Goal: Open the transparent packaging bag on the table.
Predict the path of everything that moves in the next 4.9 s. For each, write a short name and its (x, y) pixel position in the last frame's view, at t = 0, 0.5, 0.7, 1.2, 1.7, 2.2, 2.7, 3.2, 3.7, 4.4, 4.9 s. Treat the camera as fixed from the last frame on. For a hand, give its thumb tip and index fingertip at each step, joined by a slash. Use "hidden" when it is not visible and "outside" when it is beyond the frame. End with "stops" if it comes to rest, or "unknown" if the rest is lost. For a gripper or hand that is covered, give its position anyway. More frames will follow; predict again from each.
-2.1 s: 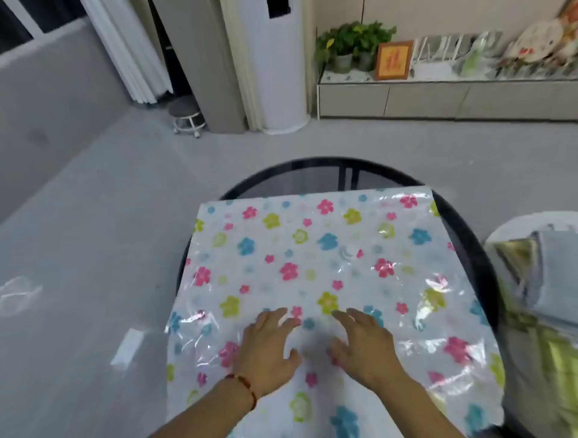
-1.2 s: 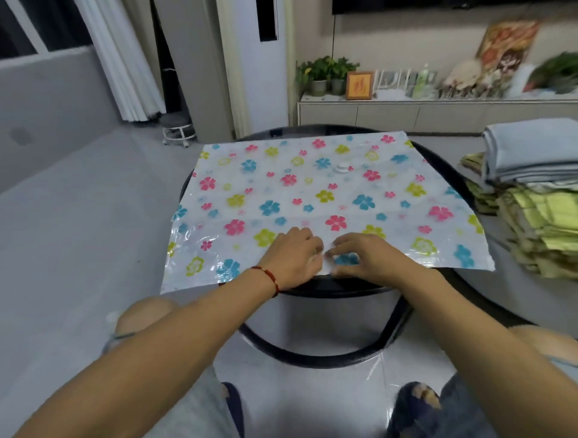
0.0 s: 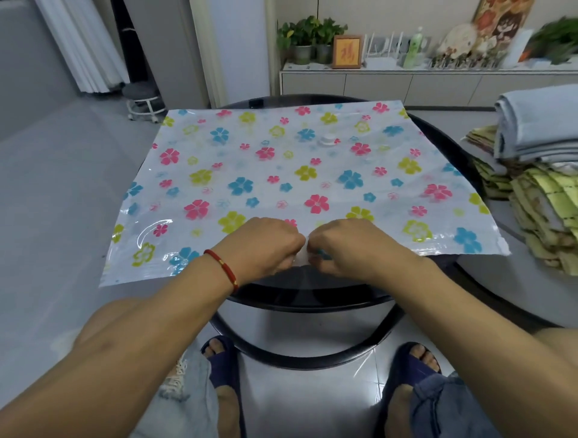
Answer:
flower-print plastic storage bag: (298, 181) (297, 178) (297, 179) (298, 178) (295, 169) (298, 168) (295, 169) (297, 170) (295, 169) (299, 171) (285, 168)
left hand: (281, 251)/(281, 255) (308, 265)/(303, 253) (307, 263)/(301, 255) (306, 251)/(297, 254) (309, 221)/(304, 227) (298, 204)/(295, 209) (324, 224)/(341, 203) (311, 206)/(329, 211) (318, 199)/(325, 187) (332, 191)/(338, 156) (339, 215)/(359, 192)
right hand: (316, 255)/(320, 258) (315, 262)/(313, 253) (314, 259)/(313, 254) (320, 240)/(319, 243) (311, 227)/(303, 241) (317, 244)/(314, 253) (331, 230)/(330, 241) (347, 240)/(338, 210) (372, 263)/(363, 260) (376, 276)/(377, 266) (372, 227)/(359, 224)

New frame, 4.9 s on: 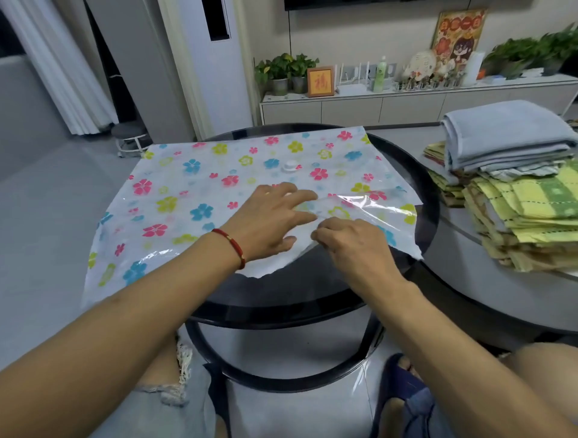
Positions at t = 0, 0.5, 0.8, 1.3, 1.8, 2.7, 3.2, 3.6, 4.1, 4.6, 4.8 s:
flower-print plastic storage bag: (257, 194) (260, 195) (255, 197) (265, 194) (261, 199) (273, 201) (277, 205) (279, 206) (271, 206) stops
left hand: (299, 234)/(316, 212) (303, 215)/(308, 189) (305, 203)/(304, 170) (290, 186)/(295, 143) (230, 248)/(247, 232) (209, 250)/(225, 232) (196, 233)/(205, 223) (134, 223)/(163, 217) (138, 255)/(167, 247) (98, 178)/(130, 173) (132, 189)/(165, 174)
right hand: (331, 243)/(320, 241) (352, 246)/(324, 233) (366, 256)/(355, 253) (365, 251)/(366, 220) (293, 256)/(285, 260) (237, 257)/(218, 246) (215, 272)/(198, 252) (217, 292)/(205, 299) (181, 280)/(157, 267) (189, 304)/(180, 311) (195, 295)/(196, 286)

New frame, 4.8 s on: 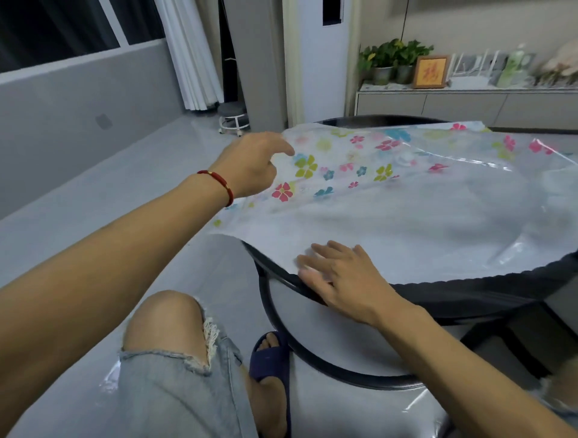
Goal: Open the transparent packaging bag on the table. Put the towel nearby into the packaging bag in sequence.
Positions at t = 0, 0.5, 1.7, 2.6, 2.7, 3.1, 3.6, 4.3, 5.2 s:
flower-print plastic storage bag: (393, 199) (369, 202) (382, 198) (361, 200) (363, 195) (381, 185) (369, 187) (396, 187) (363, 200)
gray towel: outside outside outside (480, 200) (446, 170) (425, 151) (420, 154) stops
left hand: (265, 161)/(292, 151) (390, 167)/(417, 151) (459, 161)/(469, 138) (431, 183)/(463, 105) (436, 174)/(474, 94) (422, 163)/(480, 90) (426, 168)/(467, 101) (479, 162)/(507, 114) (387, 197)/(401, 153)
right hand: (304, 267)/(300, 260) (375, 242)/(389, 216) outside (532, 175)/(506, 154) (477, 168)/(470, 150) (426, 172)/(433, 156) (450, 169)/(440, 165) outside outside

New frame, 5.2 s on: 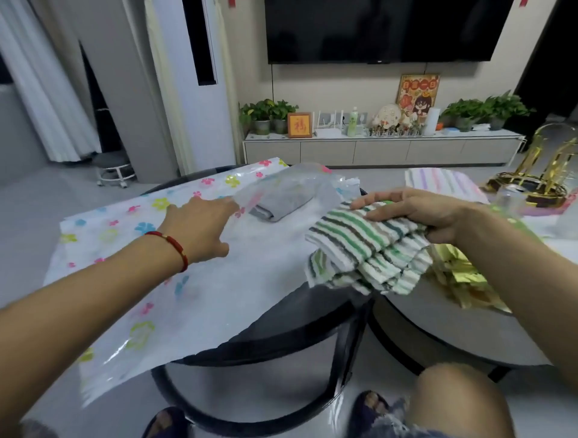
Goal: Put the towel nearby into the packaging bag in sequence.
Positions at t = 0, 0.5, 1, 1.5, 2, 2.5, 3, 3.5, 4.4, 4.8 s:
flower-print plastic storage bag: (208, 253) (207, 248) (199, 250) (228, 241) (262, 228) (235, 238) (196, 241) (206, 232) (204, 237) (199, 245)
green, black and white striped towel: (366, 248) (220, 232) (206, 221) stops
white towel with pastel pink and purple stripes: (444, 184) (444, 184) (444, 184) (444, 184) (436, 185) (433, 169) (293, 251) (134, 279) (141, 251) hidden
left hand: (228, 247)/(237, 207) (209, 225)/(228, 171) (216, 231)/(235, 179) (282, 230)/(300, 194) (302, 210)/(314, 179) (263, 231)/(271, 216) (158, 258)/(181, 204) (127, 254)/(164, 176) (127, 268)/(158, 201) (179, 261)/(209, 213)
right hand: (368, 219)/(352, 213) (229, 244)/(230, 233) (267, 237)/(259, 236) (450, 200)/(448, 197) (454, 197)/(463, 185) (448, 159)/(444, 141) (306, 234)/(291, 210) (138, 281)/(136, 275) (142, 279)/(131, 268) (261, 276)/(245, 271)

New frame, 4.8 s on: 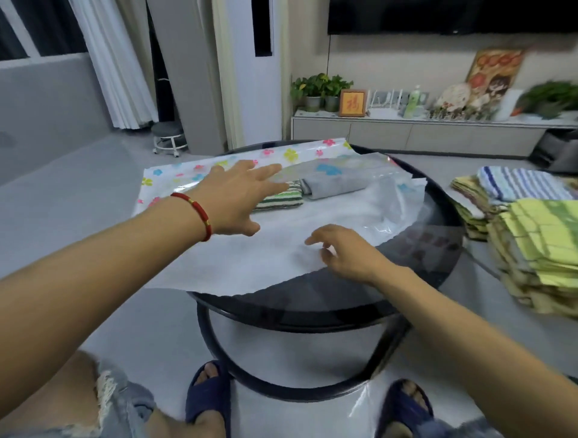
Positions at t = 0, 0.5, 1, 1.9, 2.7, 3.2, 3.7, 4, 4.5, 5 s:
flower-print plastic storage bag: (275, 212) (279, 213) (286, 216) (279, 218) (282, 217) (290, 214) (289, 215) (273, 219) (270, 204) (275, 207)
yellow-green checked towel: (545, 235) (545, 235) outside (373, 215) (360, 200) (357, 206) stops
white towel with red, blue and olive stripes: hidden hidden hidden outside outside outside outside (533, 248) (335, 157) (340, 167)
left hand: (257, 225)/(287, 182) (331, 218)/(357, 186) (333, 216)/(357, 182) (318, 190)/(355, 131) (322, 191)/(357, 143) (349, 201)/(379, 159) (330, 201)/(338, 185) (325, 186)/(347, 138) (318, 162)/(345, 108) (339, 172)/(358, 133)
right hand: (327, 250)/(310, 244) outside outside (383, 201)/(376, 184) (353, 218)/(359, 217) outside outside (539, 214)/(506, 200) (339, 164)/(339, 156) (376, 190)/(364, 191)

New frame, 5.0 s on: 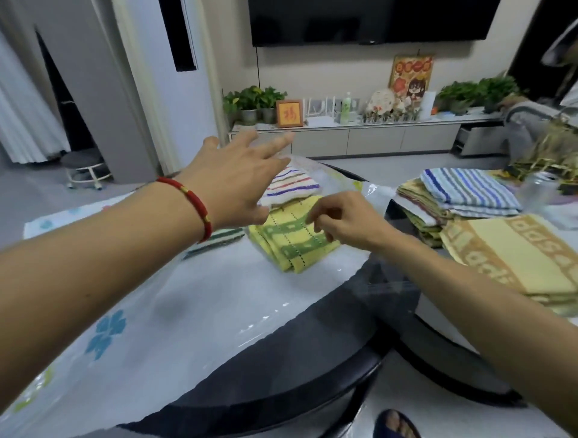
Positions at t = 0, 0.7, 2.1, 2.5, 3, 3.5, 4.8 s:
flower-print plastic storage bag: (194, 266) (267, 241) (187, 265) (186, 271) (211, 270) (218, 266) (185, 267)
blue and white striped towel: (470, 191) (459, 189) (161, 219) (89, 256) stops
yellow towel with tan lettered band: (515, 253) (515, 253) (515, 253) (515, 253) (515, 253) (525, 264) (112, 263)
left hand: (273, 208)/(289, 156) (329, 210)/(344, 177) (140, 228)/(155, 155) (176, 253)/(193, 203) (283, 259)/(299, 215) (243, 278)/(260, 241) (114, 270)/(155, 171)
right hand: (322, 219)/(308, 221) (469, 191)/(494, 185) (194, 213)/(196, 205) (245, 260)/(235, 257) (529, 253)/(532, 245) (532, 255)/(537, 219) (94, 291)/(92, 263)

